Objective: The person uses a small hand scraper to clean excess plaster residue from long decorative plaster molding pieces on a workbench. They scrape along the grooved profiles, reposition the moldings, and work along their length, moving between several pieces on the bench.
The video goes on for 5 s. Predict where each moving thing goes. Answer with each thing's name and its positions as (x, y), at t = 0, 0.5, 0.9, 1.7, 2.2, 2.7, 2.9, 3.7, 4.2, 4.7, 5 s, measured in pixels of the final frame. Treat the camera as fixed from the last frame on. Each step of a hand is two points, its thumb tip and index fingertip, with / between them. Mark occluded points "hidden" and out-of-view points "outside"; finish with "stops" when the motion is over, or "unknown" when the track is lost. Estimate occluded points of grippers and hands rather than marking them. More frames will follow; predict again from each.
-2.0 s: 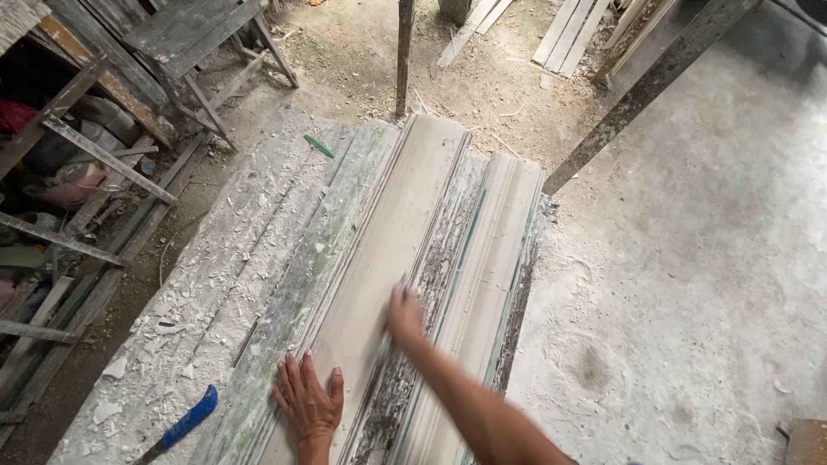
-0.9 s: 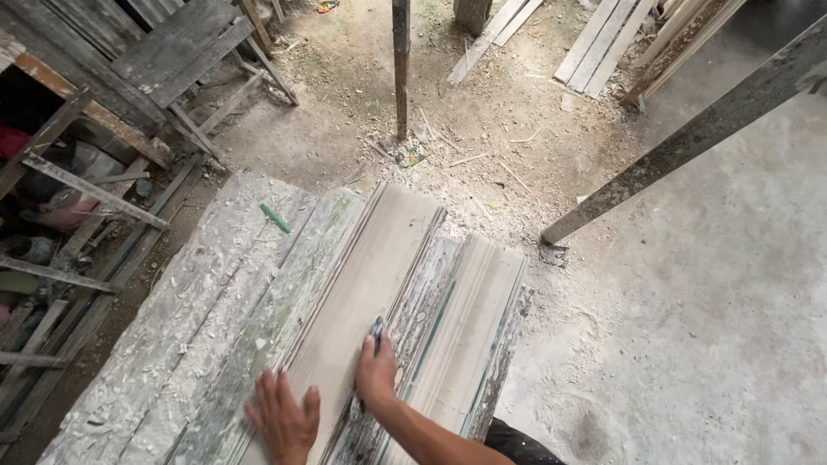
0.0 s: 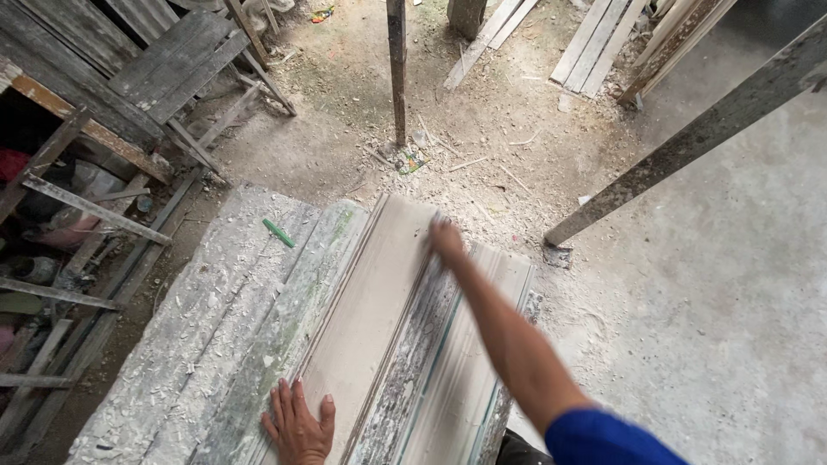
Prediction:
small metal hand scraper: (437, 222) (406, 350) (443, 246) (482, 243) (477, 240) (429, 295) (388, 385) outside outside outside outside
left hand: (328, 397)/(296, 379) (326, 395)/(294, 379) (326, 397)/(294, 382) (329, 397)/(298, 383) (334, 389)/(302, 376) (357, 400)/(333, 392) (400, 414)/(375, 406) outside outside outside outside
right hand: (427, 219)/(425, 236) (406, 343)/(417, 331) (436, 242)/(437, 246) (468, 201)/(468, 209) (455, 231)/(463, 223) (434, 299)/(438, 290) (402, 378)/(393, 366) outside outside outside outside

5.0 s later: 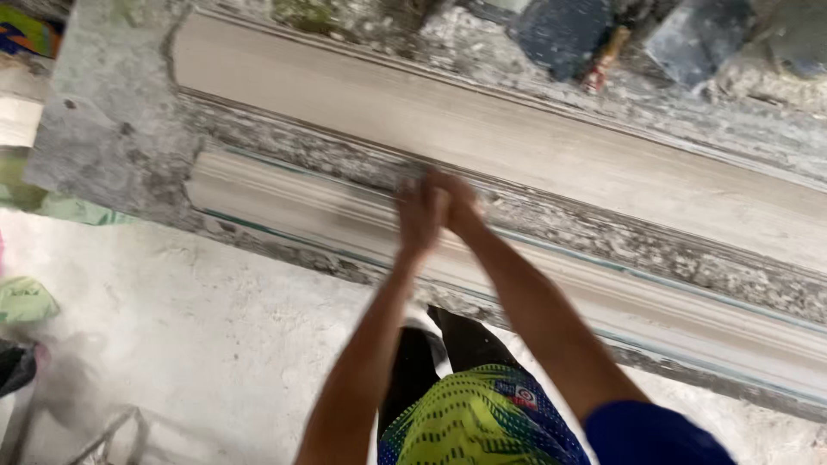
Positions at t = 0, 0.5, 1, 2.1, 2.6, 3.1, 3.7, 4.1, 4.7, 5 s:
small metal hand scraper: (424, 176) (410, 179) hidden (371, 375) (252, 455) outside (611, 385) (736, 298) outside outside
left hand: (445, 191)/(435, 172) (417, 194)/(409, 170) (194, 131)/(203, 134) unknown
right hand: (429, 198)/(435, 187) (406, 199)/(416, 191) (186, 136)/(207, 133) (375, 361)/(374, 355) (273, 433)/(256, 440) outside (674, 371)/(680, 361) (739, 286)/(732, 283) outside outside

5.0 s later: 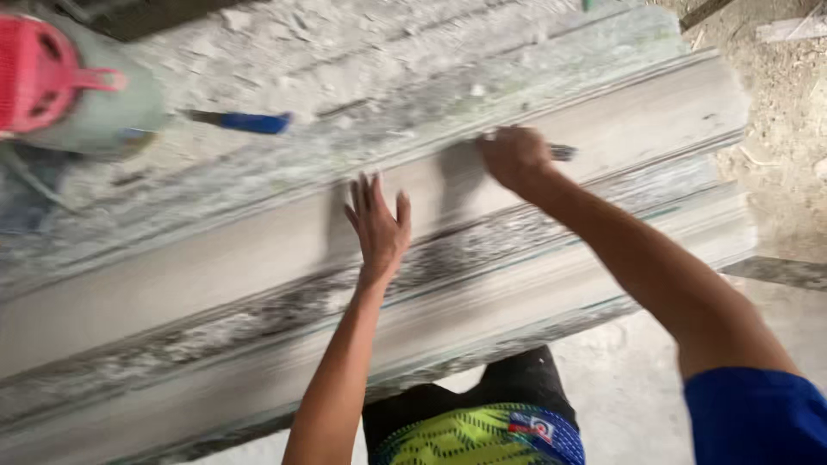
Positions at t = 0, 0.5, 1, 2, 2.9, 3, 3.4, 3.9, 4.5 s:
small metal hand scraper: (549, 151) hidden hidden (685, 71) (674, 69) (678, 62) (584, 88) (548, 96) (428, 128)
left hand: (404, 197)/(375, 175) (410, 179)/(378, 168) (408, 182)/(376, 170) (402, 183)/(374, 171) (403, 179)/(377, 169) (403, 180)/(376, 171) (404, 174)/(367, 164) (400, 173)/(360, 162) (392, 174)/(349, 168)
right hand: (489, 149)/(487, 137) (785, 59)/(790, 56) (782, 65)/(804, 56) (692, 86)/(691, 66) (676, 86)/(669, 79) (673, 73)/(652, 64) (593, 93)/(584, 88) (563, 104)/(551, 100) (454, 122)/(424, 131)

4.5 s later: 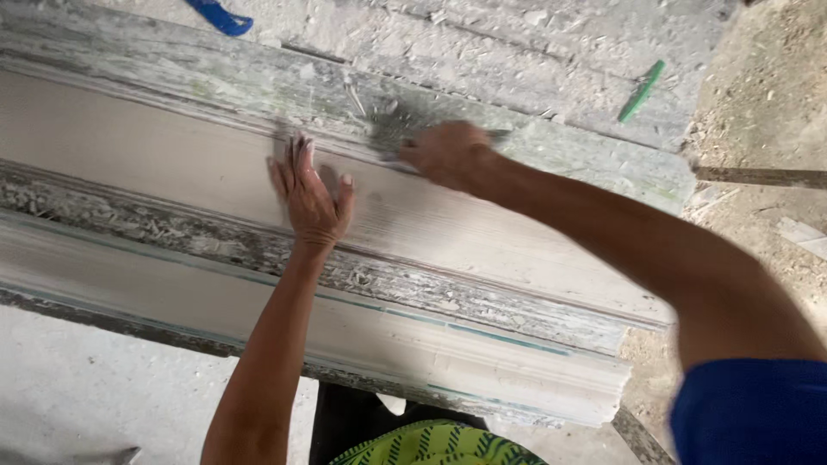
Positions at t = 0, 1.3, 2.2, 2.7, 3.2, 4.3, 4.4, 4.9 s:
small metal hand scraper: (411, 147) (254, 92) (32, 19) outside outside outside outside outside
left hand: (339, 176)/(299, 141) (300, 170)/(259, 145) outside (27, 72)/outside outside outside outside outside
right hand: (438, 160)/(406, 147) (278, 101)/(256, 99) (67, 22)/(55, 24) outside outside outside outside outside

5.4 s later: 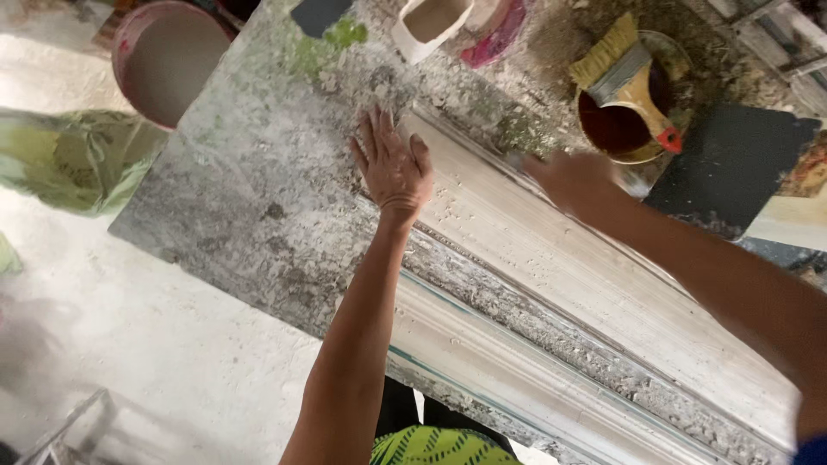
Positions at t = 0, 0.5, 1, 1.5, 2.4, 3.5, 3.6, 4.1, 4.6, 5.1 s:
small metal hand scraper: (527, 164) (534, 179) (447, 269) (453, 270) (327, 210) (313, 231) (316, 229) (315, 230) (310, 244) (337, 243)
left hand: (414, 134)/(380, 109) (410, 135)/(381, 108) (375, 170)/(373, 141) (316, 192)/(321, 170) (316, 180)/(326, 166) (327, 192)/(325, 178) (327, 187)/(326, 173) (323, 177)/(334, 172) (328, 192)/(340, 192) (355, 207)/(363, 199)
right hand: (528, 173)/(504, 154) (535, 191)/(527, 165) (440, 282)/(447, 265) (451, 278)/(447, 257) (321, 227)/(326, 211) (305, 232)/(310, 229) (309, 233)/(309, 231) (308, 227)/(302, 227) (287, 228)/(307, 230) (327, 231)/(330, 240)

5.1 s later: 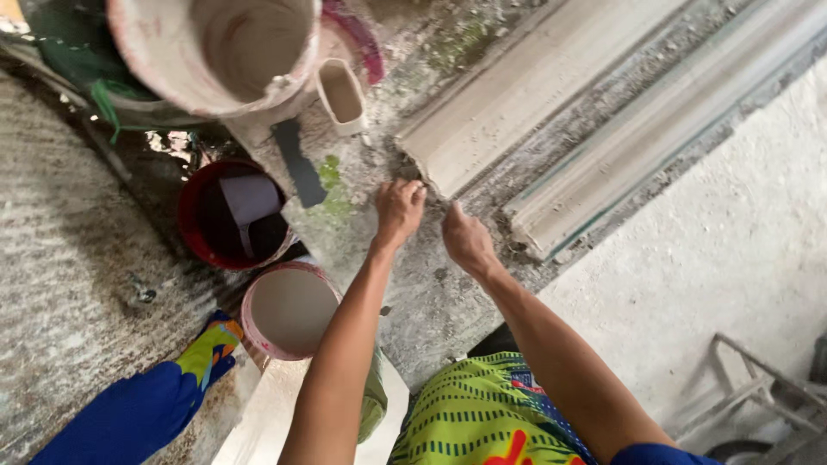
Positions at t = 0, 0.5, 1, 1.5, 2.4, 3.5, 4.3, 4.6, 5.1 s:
small metal hand scraper: (454, 207) (453, 205) (442, 208) (433, 187) (439, 190) (436, 185) (426, 177) stops
left hand: (430, 182)/(425, 175) (430, 174)/(425, 166) (431, 169)/(425, 162) (431, 166)/(427, 163) (427, 165)/(423, 163) stops
right hand: (442, 210)/(449, 212) (436, 193)/(446, 193) (426, 196)/(434, 207) (423, 181)/(433, 186) (431, 194)/(439, 192) (424, 174)/(436, 185) (411, 165)/(427, 174) (421, 167)/(433, 178) (423, 168)/(435, 171)

